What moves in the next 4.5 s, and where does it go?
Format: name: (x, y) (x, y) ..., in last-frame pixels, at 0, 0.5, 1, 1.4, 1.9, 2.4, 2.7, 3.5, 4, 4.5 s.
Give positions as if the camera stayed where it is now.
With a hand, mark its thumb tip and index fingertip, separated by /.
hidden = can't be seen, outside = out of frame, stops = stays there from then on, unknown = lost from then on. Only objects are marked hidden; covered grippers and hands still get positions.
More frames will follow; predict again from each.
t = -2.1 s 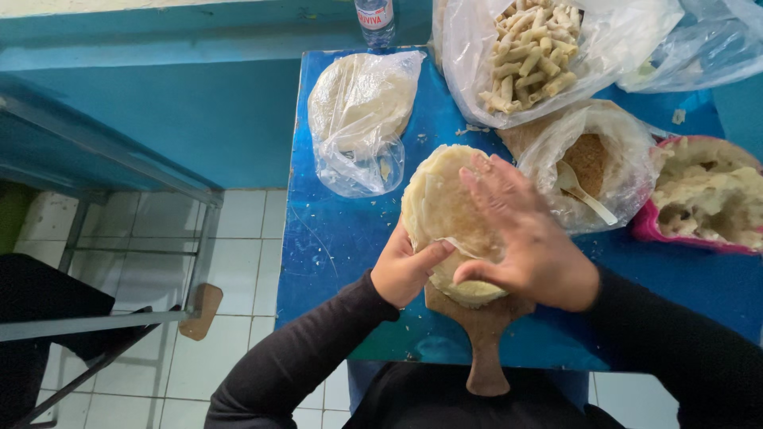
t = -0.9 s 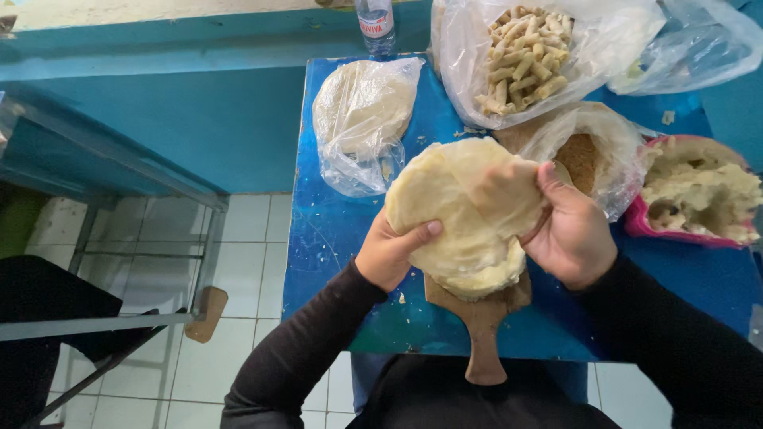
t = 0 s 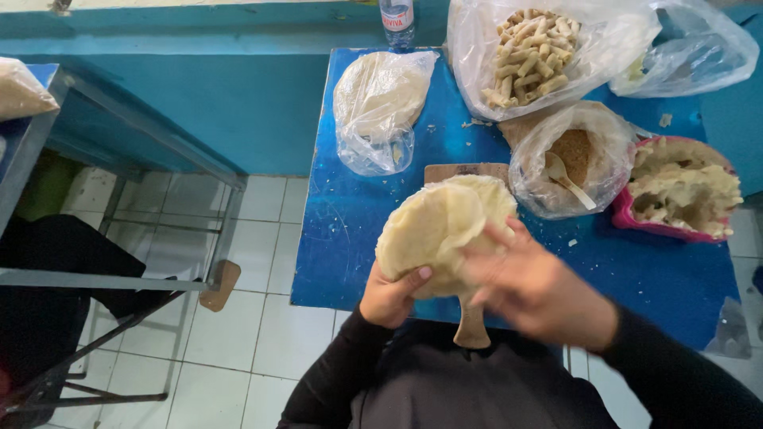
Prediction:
stack of round pastry wrappers: (429, 238) (442, 252) (456, 262) (408, 219) (366, 225) (380, 232) (382, 230) (382, 230) (383, 233) (372, 191)
thin round pastry wrapper: (467, 222) (463, 235) (460, 247) (551, 181) (480, 187) (522, 232) (577, 203) (487, 210) (493, 207) (499, 194)
left hand: (426, 273)/(422, 225) (439, 288)/(428, 258) (427, 245)/(439, 225) (361, 220)/(385, 195) (329, 230)/(347, 207) (363, 229)/(320, 206) (476, 256)/(479, 245) (384, 244)/(391, 227) (363, 235)/(342, 226) (346, 192)/(344, 164)
right hand: (487, 285)/(475, 254) (472, 253)/(484, 222) (480, 243)/(487, 234) (569, 189)/(559, 177) (502, 201)/(494, 203) (572, 276)/(551, 264) (599, 208)/(591, 202) (493, 208)/(487, 198) (507, 214)/(510, 171) (464, 252)/(468, 238)

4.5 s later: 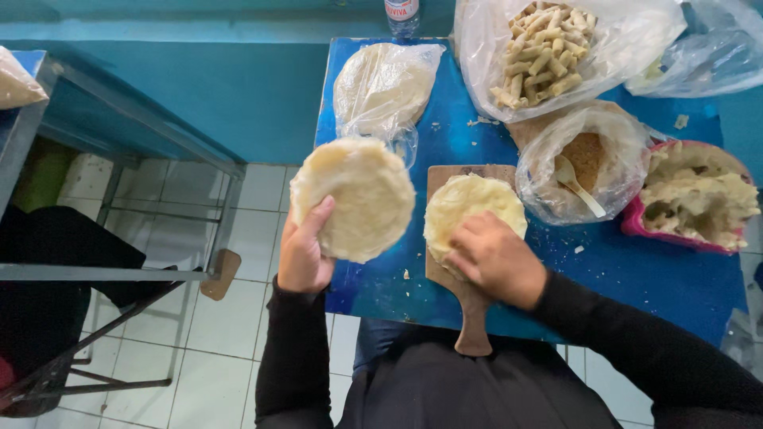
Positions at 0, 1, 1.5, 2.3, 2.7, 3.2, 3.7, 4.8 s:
stack of round pastry wrappers: (354, 199) (432, 146) (454, 159) (456, 155) (456, 158) (466, 161) (466, 164) (455, 163)
thin round pastry wrapper: (475, 219) (473, 215) (454, 213) stops
left hand: (327, 202)/(326, 171) (401, 144)/(418, 124) (422, 158)/(443, 143) (437, 197)/(450, 142) (439, 197)/(449, 148) (455, 219)/(460, 169) (453, 206)/(461, 175) (434, 167)/(453, 152)
right hand: (450, 259)/(455, 245) (460, 248)/(468, 239) (452, 303)/(443, 272) (459, 200)/(460, 187) (463, 196)/(464, 187) (461, 193)/(465, 179) (462, 201)/(460, 186) (524, 162)/(491, 156)

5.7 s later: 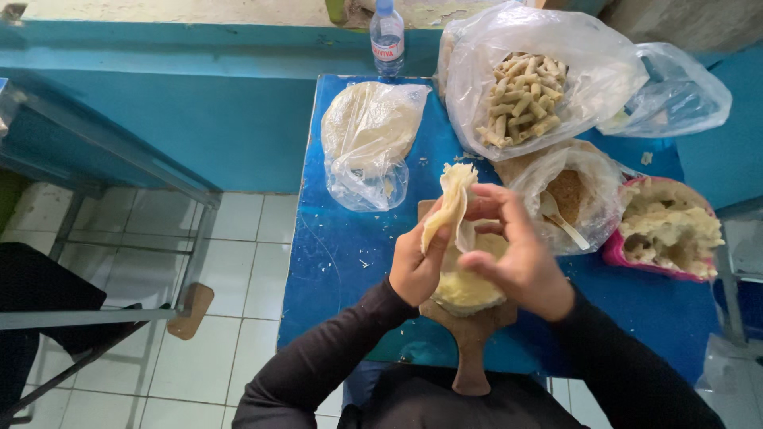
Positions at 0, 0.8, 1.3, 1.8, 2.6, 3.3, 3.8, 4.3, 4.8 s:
stack of round pastry wrappers: (448, 210) (454, 210) (457, 218) (431, 192) (400, 170) (397, 170) (399, 171) (437, 204) (442, 200)
thin round pastry wrapper: (463, 214) (466, 223) (477, 220) (572, 183) (465, 261) (462, 263) (460, 263) (465, 275) (465, 275)
thin round pastry wrapper: hidden hidden hidden hidden hidden hidden hidden (439, 208) (450, 233)
left hand: (443, 232)/(447, 202) (416, 230)/(447, 196) (420, 205)/(446, 191) (374, 178)/(410, 163) (352, 165)/(381, 147) (348, 167)/(378, 148) (351, 166)/(383, 149) (398, 191)/(431, 180) (397, 190)/(436, 183)
right hand: (463, 254)/(475, 191) (472, 200)/(473, 188) (519, 187)/(508, 192) (645, 154)/(630, 164) (477, 239)/(462, 209) (445, 244)/(437, 234) (437, 242)/(438, 230) (456, 191)/(452, 169) (477, 199)/(472, 190)

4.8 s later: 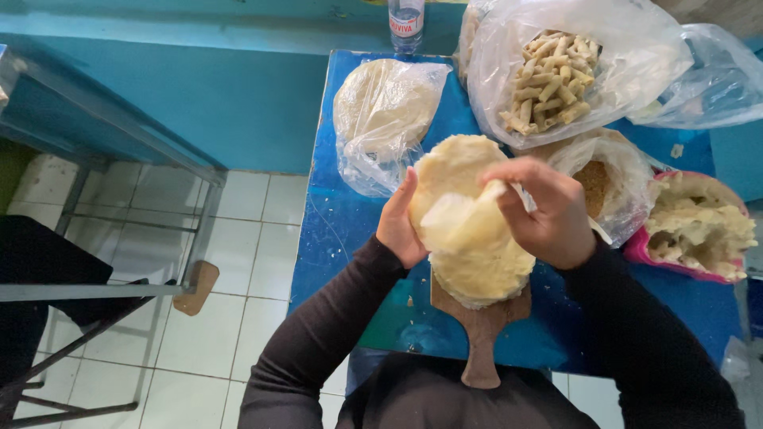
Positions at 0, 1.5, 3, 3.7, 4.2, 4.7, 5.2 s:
stack of round pastry wrappers: (458, 185) (405, 156) (419, 163) (430, 170) (441, 176) (456, 203) (454, 192)
thin round pastry wrapper: (467, 219) (480, 246) (485, 253) (485, 256) (495, 285) stops
left hand: (412, 172)/(452, 167) (365, 154)/(390, 134) (382, 160)/(405, 141) (395, 164)/(419, 148) (405, 172)/(434, 156) (408, 189)/(457, 178) (438, 214)/(462, 185)
right hand: (498, 185)/(493, 176) (478, 311)/(470, 281) (518, 265)/(524, 262) (513, 236)/(521, 229) (510, 240)/(520, 227) (464, 229)/(466, 188) (452, 238)/(462, 223)

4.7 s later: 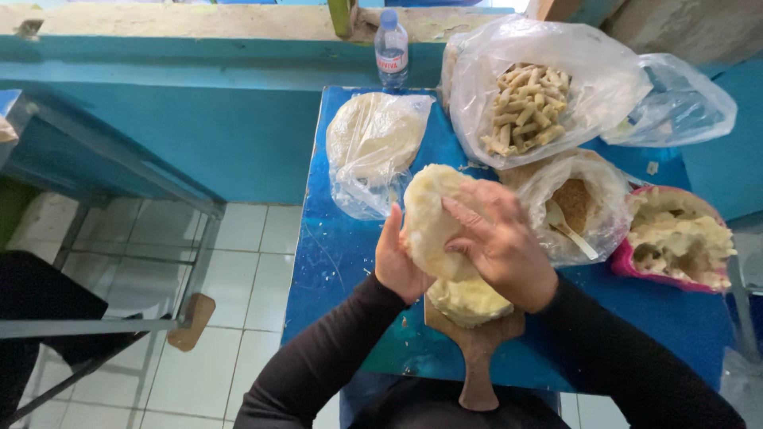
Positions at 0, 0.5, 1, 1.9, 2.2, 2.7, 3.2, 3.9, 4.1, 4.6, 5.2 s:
stack of round pastry wrappers: (444, 222) (441, 212) (442, 210) (474, 247) (462, 223) (452, 213) (465, 237) (475, 261) (470, 252) (473, 242) (471, 235)
thin round pastry wrapper: hidden hidden hidden hidden hidden (456, 220) (470, 221) (516, 226) (500, 228) (473, 225) (469, 226)
left hand: (397, 210)/(444, 198) (427, 233)/(449, 205) (432, 247)/(461, 222) (400, 209)/(458, 209) (408, 205)/(451, 195) (435, 238)/(458, 201) (462, 268)/(465, 216) (457, 250)/(472, 224) (456, 245)/(466, 217) (465, 250)/(461, 205) (462, 262)/(465, 214)
right hand: (452, 246)/(451, 206) (441, 255)/(450, 240) (451, 246)/(455, 233) (496, 220)/(497, 176) (488, 229)/(494, 195) (482, 242)/(476, 241) (495, 202)/(496, 201) (533, 202)/(514, 206) (528, 234)/(510, 226) (500, 240)/(492, 237) (481, 256)/(472, 245)

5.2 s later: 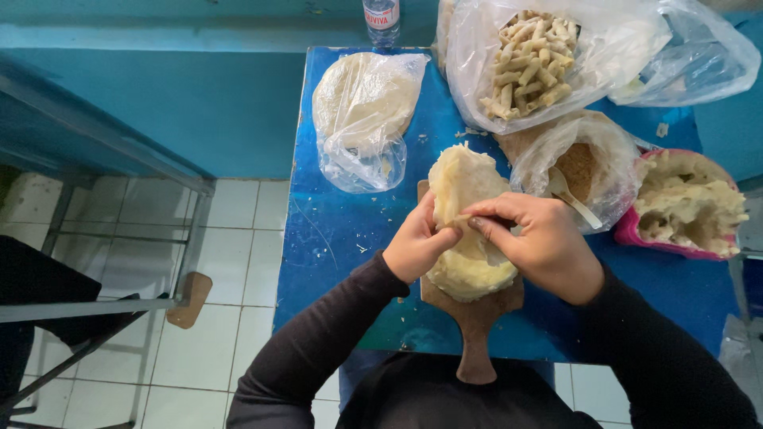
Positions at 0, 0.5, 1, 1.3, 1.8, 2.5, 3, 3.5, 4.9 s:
stack of round pastry wrappers: (467, 205) (470, 205) (468, 213) (467, 215) (464, 211) (432, 179) (387, 144) (393, 151) (442, 189)
thin round pastry wrapper: (465, 195) (472, 200) (475, 201) (469, 203) (469, 198) (633, 152) (470, 236) (465, 238) (458, 262)
left hand: (458, 233)/(461, 183) (462, 237)/(466, 185) (459, 219)/(469, 195) (461, 220)/(462, 186) (459, 217)/(459, 186) (405, 184)/(415, 153) (362, 158)/(366, 124) (369, 163)/(374, 131) (452, 210)/(443, 170)
right hand: (477, 227)/(468, 215) (489, 210)/(481, 197) (500, 183)/(503, 179) (485, 191)/(487, 187) (473, 225)/(472, 204) (694, 107)/(635, 118) (477, 214)/(471, 212) (452, 261)/(463, 240) (438, 230)/(449, 165)

